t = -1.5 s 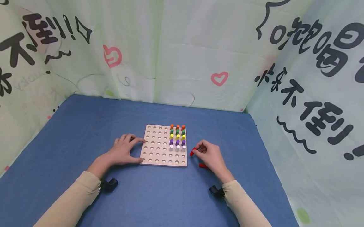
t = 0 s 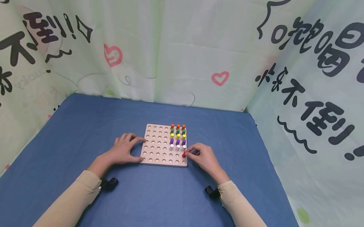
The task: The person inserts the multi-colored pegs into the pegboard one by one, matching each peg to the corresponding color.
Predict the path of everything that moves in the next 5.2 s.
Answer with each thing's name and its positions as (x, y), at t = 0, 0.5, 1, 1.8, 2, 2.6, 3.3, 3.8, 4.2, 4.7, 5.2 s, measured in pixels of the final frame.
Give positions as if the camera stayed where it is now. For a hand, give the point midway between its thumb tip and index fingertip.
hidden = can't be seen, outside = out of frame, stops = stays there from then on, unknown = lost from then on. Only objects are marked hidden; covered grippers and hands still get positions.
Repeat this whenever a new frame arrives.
red cylindrical peg: hidden hidden hidden (214, 164) (214, 165) (214, 166) (197, 157) (182, 154) (178, 154) stops
right hand: (191, 153) (196, 157) (208, 158) (215, 164) (215, 165) (216, 160) (203, 152) (188, 149) (185, 148) stops

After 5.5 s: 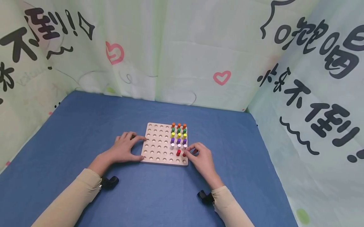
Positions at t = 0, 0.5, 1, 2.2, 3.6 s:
red cylindrical peg: hidden hidden (205, 166) (198, 163) (171, 151)
right hand: (190, 151) (199, 156) (205, 164) (201, 158) (179, 149)

